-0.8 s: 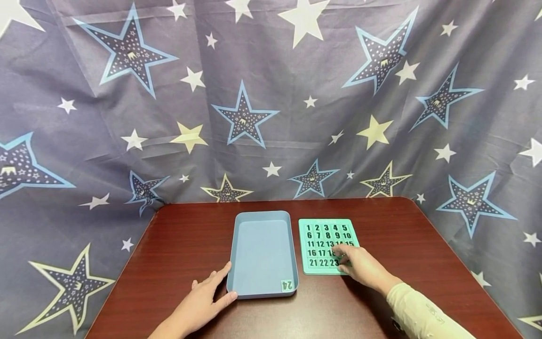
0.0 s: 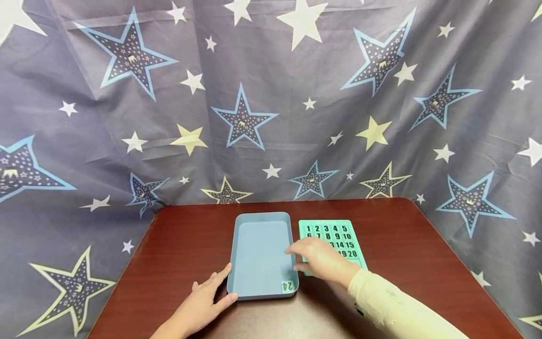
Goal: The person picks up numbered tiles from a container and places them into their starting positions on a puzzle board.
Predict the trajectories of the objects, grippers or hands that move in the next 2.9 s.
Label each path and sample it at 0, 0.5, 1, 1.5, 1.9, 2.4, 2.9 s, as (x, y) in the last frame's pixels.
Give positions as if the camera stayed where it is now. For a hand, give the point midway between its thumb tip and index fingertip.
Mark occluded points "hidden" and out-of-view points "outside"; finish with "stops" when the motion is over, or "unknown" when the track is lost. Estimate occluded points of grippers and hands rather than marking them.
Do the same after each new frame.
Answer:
green tile numbered 24: (288, 286) (286, 285) (272, 276) (267, 269) (268, 274) (268, 274) (295, 252)
right hand: (285, 258) (275, 280) (268, 275) (259, 270) (260, 274) (262, 272) (286, 250)

